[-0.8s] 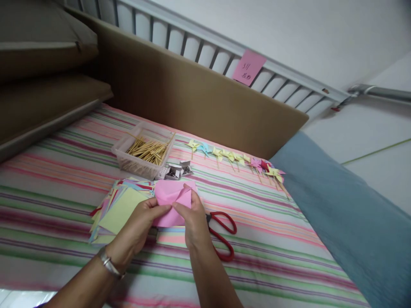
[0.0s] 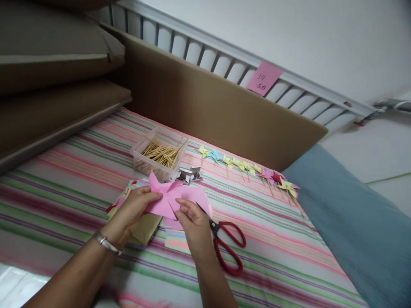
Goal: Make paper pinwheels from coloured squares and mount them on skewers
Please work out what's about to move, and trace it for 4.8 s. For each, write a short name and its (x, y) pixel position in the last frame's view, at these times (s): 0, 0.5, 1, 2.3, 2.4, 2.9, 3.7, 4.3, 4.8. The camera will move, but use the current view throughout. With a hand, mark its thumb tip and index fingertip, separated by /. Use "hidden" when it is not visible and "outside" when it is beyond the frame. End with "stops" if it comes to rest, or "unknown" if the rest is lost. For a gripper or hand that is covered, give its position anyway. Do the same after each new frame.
pink paper pinwheel: (164, 197) (169, 200) (175, 209) (182, 222) (182, 225) (185, 217) (177, 205) (169, 199) (169, 198)
left hand: (167, 195)/(166, 194) (172, 201)/(171, 199) (177, 209)/(172, 211) (176, 224)/(172, 224) (177, 228)/(172, 228) (186, 214)/(182, 206) (178, 203)/(178, 202) (171, 198)/(167, 201) (170, 197)/(168, 197)
right hand: (177, 211)/(174, 199) (174, 214)/(172, 213) (177, 210)/(177, 215) (187, 223)/(186, 199) (186, 228)/(181, 201) (188, 216)/(191, 195) (181, 212)/(188, 193) (178, 216)/(180, 193) (180, 218)/(171, 209)

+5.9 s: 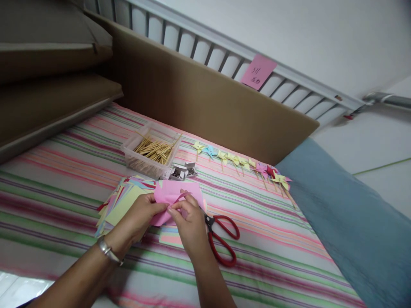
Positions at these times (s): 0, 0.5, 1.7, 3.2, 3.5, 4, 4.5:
pink paper pinwheel: (168, 206) (168, 207) (170, 208) (97, 161) stops
left hand: (172, 207)/(175, 202) (173, 206)/(175, 203) (173, 206)/(173, 203) (100, 165)/(89, 166) (95, 163)/(86, 163) (98, 163)/(89, 164) (98, 163)/(87, 166)
right hand: (170, 208)/(169, 211) (173, 207)/(171, 210) (171, 208)/(170, 206) (173, 172)/(176, 170) stops

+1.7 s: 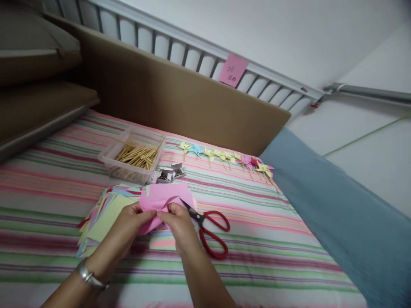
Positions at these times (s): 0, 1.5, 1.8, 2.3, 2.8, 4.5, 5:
pink paper pinwheel: (156, 212) (70, 175) (65, 175) (67, 174) (67, 173) hidden (132, 192)
left hand: (159, 210)/(160, 207) (74, 179)/(60, 182) (67, 177)/(56, 179) (70, 177)/(60, 180) (71, 177)/(58, 182) unknown
right hand: (157, 213)/(157, 211) (160, 175)/(164, 173) (160, 175)/(164, 172) (161, 175)/(165, 173) (162, 174)/(165, 172) (171, 213)/(167, 215) (171, 214)/(165, 219)

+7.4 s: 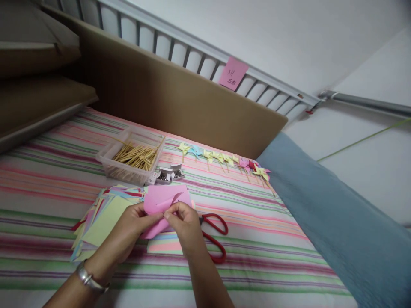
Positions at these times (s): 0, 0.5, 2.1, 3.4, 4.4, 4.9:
pink paper pinwheel: (163, 213) (164, 213) (124, 209) (176, 222) (168, 220) (166, 219)
wooden skewer: hidden hidden (142, 148) (183, 204) (177, 211) (174, 210)
left hand: (164, 213)/(167, 207) (166, 214)/(167, 209) (123, 205)/(128, 206) (174, 219)/(178, 223) (160, 213)/(170, 212) (160, 211)/(166, 212)
right hand: (167, 213)/(167, 216) (166, 214)/(168, 217) (140, 164)/(128, 162) (186, 207)/(181, 207) (178, 209)/(175, 213) (175, 209)/(171, 212)

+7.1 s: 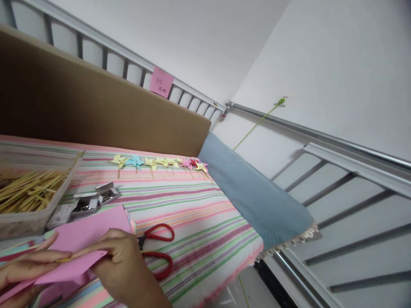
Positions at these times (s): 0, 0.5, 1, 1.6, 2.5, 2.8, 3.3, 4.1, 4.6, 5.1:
pink paper pinwheel: (61, 270) (59, 271) (37, 249) (51, 231) (55, 212) (55, 213) (53, 214) (25, 235) (26, 231) (30, 252)
wooden skewer: (69, 258) (68, 258) (92, 244) (95, 243) (95, 240) (93, 241) (90, 241) (76, 255) (75, 252) (88, 250)
silver thumbtack: hidden hidden hidden (51, 230) (55, 211) (53, 212) (53, 213) (27, 233) (30, 230) (37, 249)
right hand: (86, 262)/(73, 245) (87, 261)/(71, 247) (115, 244)/(108, 246) (117, 247)/(114, 254) (106, 252)/(108, 256) (105, 254)/(109, 257) (105, 254)/(108, 258) (97, 268)/(100, 271) (97, 267)/(99, 270) (117, 252)/(114, 261)

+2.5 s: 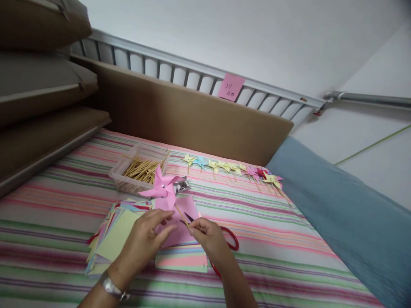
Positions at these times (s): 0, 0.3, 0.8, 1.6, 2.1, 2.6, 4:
pink paper pinwheel: (162, 187) (163, 188) (162, 189) (153, 197) (153, 195) (153, 208) (153, 208)
wooden skewer: (182, 216) (181, 216) (179, 215) (172, 221) (172, 219) (177, 221) (178, 224)
silver thumbtack: (162, 187) (162, 187) (162, 188) (152, 196) (153, 195) (153, 207) (153, 207)
left hand: (169, 220)/(170, 213) (142, 199)/(142, 187) (152, 205)/(150, 195) (152, 204)/(152, 202) (150, 202)/(149, 200) (135, 202)/(145, 190) (148, 213)/(148, 214)
right hand: (189, 229)/(190, 233) (189, 230)/(191, 234) (189, 230)/(191, 234) (185, 237)/(186, 241) (184, 237)/(186, 240) (195, 233)/(193, 239) (194, 234)/(192, 240)

